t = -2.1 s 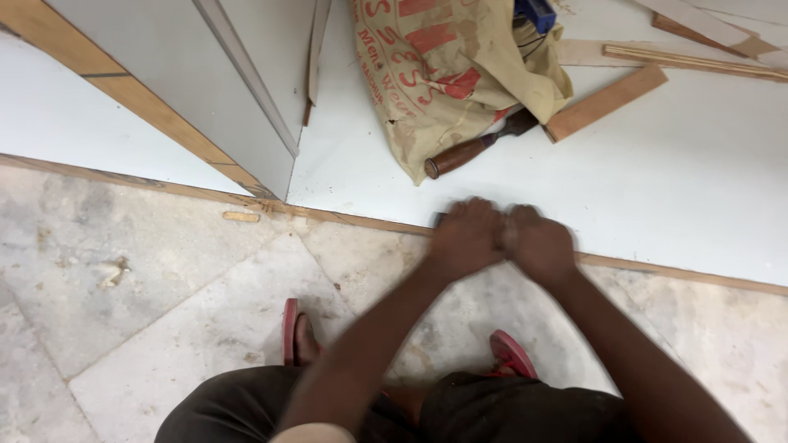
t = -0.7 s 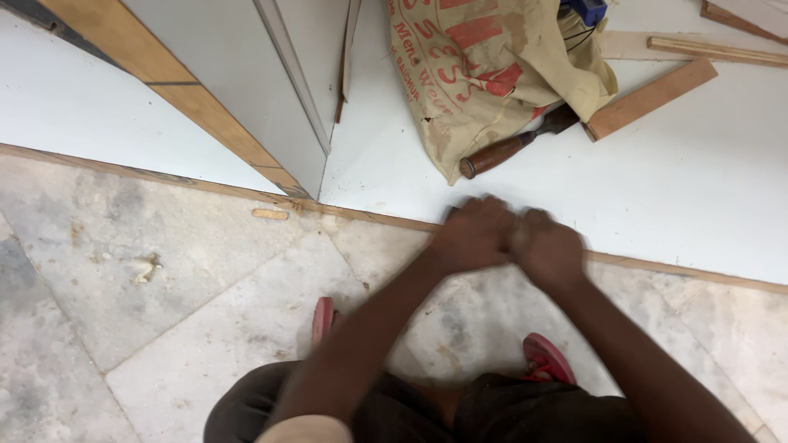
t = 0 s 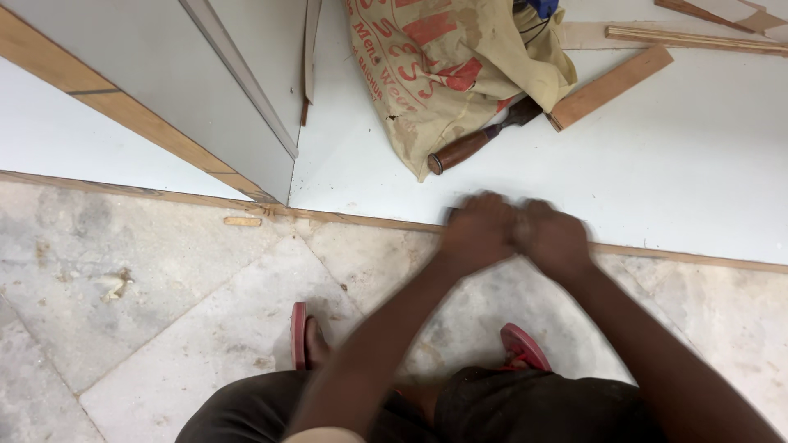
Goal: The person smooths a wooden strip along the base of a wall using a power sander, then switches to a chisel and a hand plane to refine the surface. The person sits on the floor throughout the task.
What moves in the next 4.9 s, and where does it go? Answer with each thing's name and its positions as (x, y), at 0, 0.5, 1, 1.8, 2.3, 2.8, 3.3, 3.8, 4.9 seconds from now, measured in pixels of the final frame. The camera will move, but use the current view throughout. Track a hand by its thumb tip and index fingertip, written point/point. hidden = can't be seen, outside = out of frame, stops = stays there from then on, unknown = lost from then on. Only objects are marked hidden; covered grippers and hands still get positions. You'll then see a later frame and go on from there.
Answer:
small black hand plane with red knob: (507, 225) (417, 217) (512, 226) (368, 204) (417, 223) (548, 219) (501, 228) (474, 223) (358, 216)
left hand: (518, 244)/(508, 223) (425, 240)/(413, 214) (522, 239)/(512, 222) (381, 223)/(366, 199) (423, 232)/(382, 169) (394, 232)/(402, 211) (375, 230)/(376, 229) (456, 266)/(456, 210) (352, 238)/(344, 203)
right hand: (513, 235)/(521, 230) (423, 216)/(433, 215) (514, 226)/(526, 218) (368, 207)/(384, 196) (453, 215)/(439, 230) (586, 235)/(534, 235) (516, 240)/(510, 237) (482, 245)/(495, 210) (372, 244)/(364, 200)

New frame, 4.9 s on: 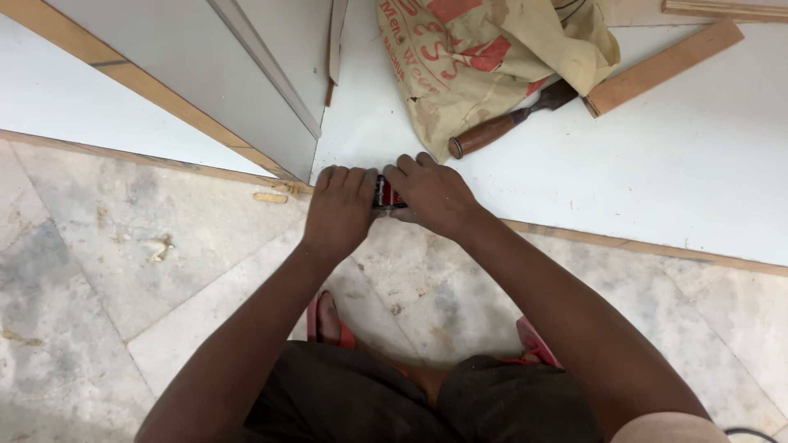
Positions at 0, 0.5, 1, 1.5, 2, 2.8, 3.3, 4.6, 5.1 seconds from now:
small black hand plane with red knob: (384, 191) (604, 235) (584, 232) (570, 225) (563, 221) (560, 219) (513, 209) (434, 198) (399, 193)
left hand: (378, 213)/(371, 177) (573, 237)/(576, 220) (529, 260)/(545, 197) (493, 248)/(468, 214) (514, 256)/(480, 221) (575, 225)/(525, 208) (536, 226)/(506, 207) (451, 207)/(443, 194) (416, 197)/(408, 186)
right hand: (396, 220)/(391, 174) (603, 264)/(612, 216) (588, 257)/(600, 210) (580, 254)/(562, 217) (574, 248)/(556, 212) (578, 244)/(567, 195) (534, 230)/(514, 184) (455, 213)/(428, 177) (418, 210)/(393, 176)

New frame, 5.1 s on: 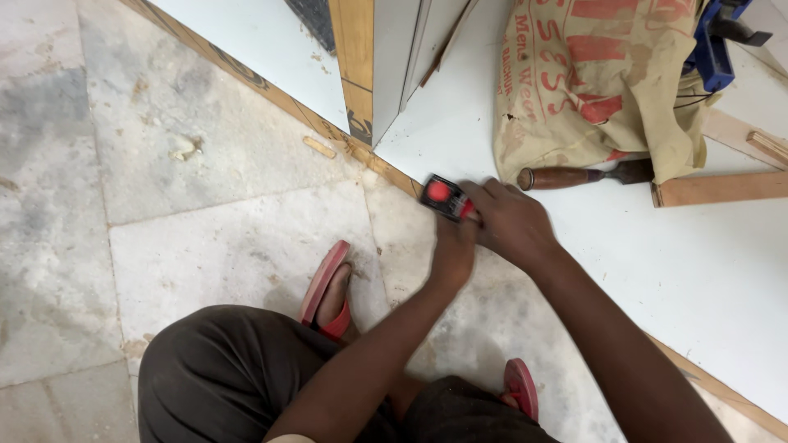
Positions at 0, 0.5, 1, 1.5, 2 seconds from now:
small black hand plane with red knob: (457, 203) (417, 174) (441, 194) (465, 209) (492, 226)
left hand: (472, 214)/(464, 199) (432, 184)/(424, 175) (456, 204)/(441, 189) (483, 220)/(467, 204) (506, 238)/(487, 219)
right hand: (470, 227)/(462, 184) (439, 193)/(427, 155) (458, 215)/(447, 173) (484, 232)/(469, 187) (510, 245)/(499, 204)

